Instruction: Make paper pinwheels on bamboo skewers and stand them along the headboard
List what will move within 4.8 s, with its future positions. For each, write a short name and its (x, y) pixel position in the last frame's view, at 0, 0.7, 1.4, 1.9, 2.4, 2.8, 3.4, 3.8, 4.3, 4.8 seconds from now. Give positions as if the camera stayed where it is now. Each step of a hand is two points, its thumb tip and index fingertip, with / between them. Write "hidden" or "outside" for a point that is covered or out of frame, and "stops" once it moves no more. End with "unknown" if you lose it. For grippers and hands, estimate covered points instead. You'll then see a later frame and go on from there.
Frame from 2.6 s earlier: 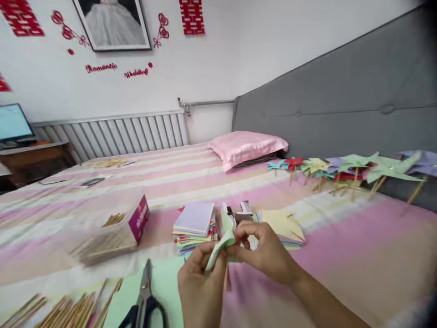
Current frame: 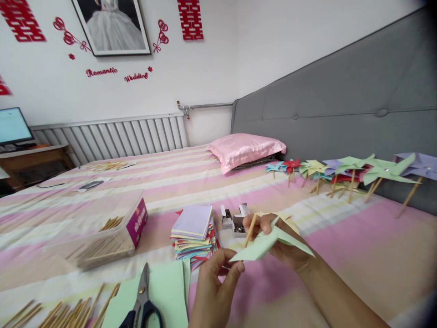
light green paper pinwheel on a skewer: (272, 240) (270, 244) (271, 247) (274, 248) (273, 247) (275, 248) (276, 248) (276, 246) (276, 244) (230, 216)
left hand: (243, 260)/(244, 264) (243, 262)/(251, 270) (243, 264)/(252, 271) (241, 270)/(250, 271) (242, 264)/(251, 269) (240, 269)/(249, 274) (242, 262)/(248, 270) (242, 262)/(247, 270) (243, 264)/(249, 273) (245, 257)/(244, 266)
right hand: (273, 234)/(268, 235) (265, 238)/(267, 239) (269, 238)/(268, 241) (263, 243)/(267, 243) (265, 240)/(267, 241) (265, 244)/(267, 243) (269, 240)/(269, 243) (275, 242)/(269, 241) (270, 241)/(267, 239) (260, 215)/(241, 212)

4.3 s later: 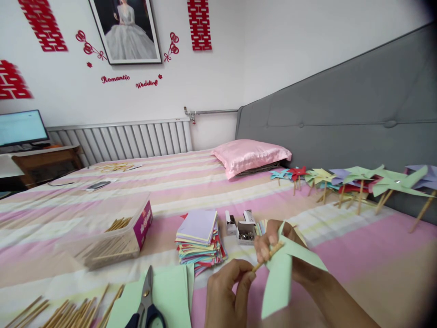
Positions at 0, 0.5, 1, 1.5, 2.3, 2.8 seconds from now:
light green paper pinwheel on a skewer: (285, 252) (238, 222) (238, 221) (241, 220) (251, 226) (251, 226)
left hand: (251, 271)/(256, 281) (254, 264)/(251, 273) (249, 259)/(247, 268) (247, 260)/(246, 269) (248, 265)/(250, 274) (248, 264)/(251, 272)
right hand: (280, 249)/(276, 247) (269, 222)/(249, 218) (250, 237)/(256, 243) (260, 220)/(252, 218) (252, 222)/(251, 222) (254, 222)/(252, 226)

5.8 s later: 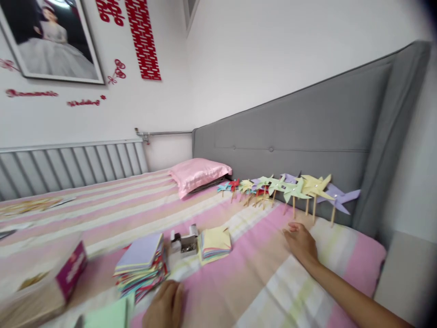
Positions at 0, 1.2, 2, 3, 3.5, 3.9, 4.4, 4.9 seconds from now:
stack of slit colored paper squares: (215, 246) (215, 246) (215, 246) (206, 255) (172, 317) outside outside outside
pale yellow slit paper square: (216, 239) (216, 239) (216, 239) (210, 248) (181, 299) outside outside outside
left hand: (182, 288)/(186, 293) outside outside unknown
right hand: (285, 229)/(289, 224) (252, 314)/(250, 300) (247, 305)/(245, 292) (220, 263)/(213, 251) (199, 327)/(184, 305) outside outside/(180, 325) outside/(193, 306)

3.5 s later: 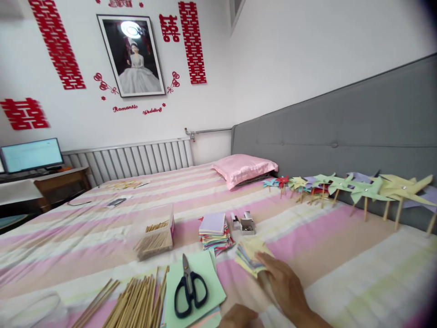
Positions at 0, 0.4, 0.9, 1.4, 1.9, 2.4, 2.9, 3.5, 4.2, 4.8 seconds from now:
stack of slit colored paper squares: (253, 258) (258, 273) (254, 277) (257, 275) (258, 274) (257, 267) stops
pale yellow slit paper square: (255, 251) (255, 273) (252, 275) (255, 274) (255, 276) (256, 275) (256, 275) (256, 273) (256, 277) (249, 257)
right hand: (272, 271)/(257, 255) (261, 295)/(254, 288) (272, 280)/(258, 265) (272, 285)/(264, 257) (269, 280)/(262, 256) (265, 269)/(261, 240) (264, 269)/(257, 244) (259, 257)/(254, 243) (255, 258)/(252, 238) (260, 245)/(255, 243)

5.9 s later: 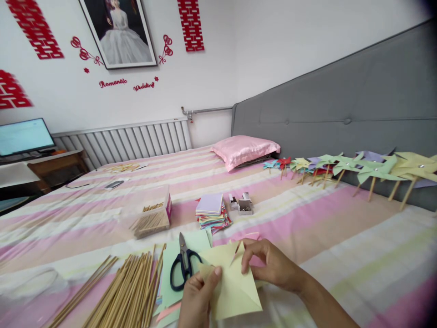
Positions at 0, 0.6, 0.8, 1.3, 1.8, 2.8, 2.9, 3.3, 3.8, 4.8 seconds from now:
left hand: (223, 267)/(228, 264) (224, 270)/(229, 274) (224, 270)/(231, 281) (228, 272)/(234, 285) (233, 277)/(234, 277) (232, 273)/(234, 268) (233, 274)/(235, 268) (234, 274)/(236, 267) (233, 275)/(235, 273) (233, 273)/(234, 267)
right hand: (244, 275)/(243, 276) (241, 279)/(240, 284) (240, 281)/(240, 280) (240, 277)/(240, 281) (243, 277)/(243, 279) (240, 275)/(237, 255) (239, 274)/(236, 250) (238, 278)/(239, 262) (241, 271)/(243, 269) (236, 272)/(230, 237)

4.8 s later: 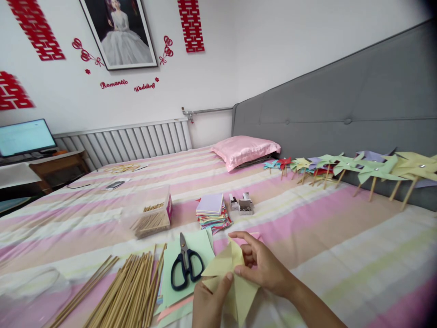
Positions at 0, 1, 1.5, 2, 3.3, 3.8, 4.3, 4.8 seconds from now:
pale yellow slit paper square: (232, 279) (239, 287) (239, 289) (239, 289) (223, 278) stops
left hand: (233, 272)/(234, 267) (238, 286)/(237, 290) (239, 283)/(239, 289) (239, 284)/(239, 292) (222, 269)/(223, 271) (223, 267)/(223, 271) (225, 269)/(226, 270) (226, 270)/(227, 272)
right hand: (236, 271)/(230, 237) (243, 280)/(230, 248) (241, 286)/(227, 255) (238, 274)/(230, 249) (232, 280)/(232, 282) (229, 271)/(235, 273) (228, 264)/(238, 272) (230, 266)/(238, 271)

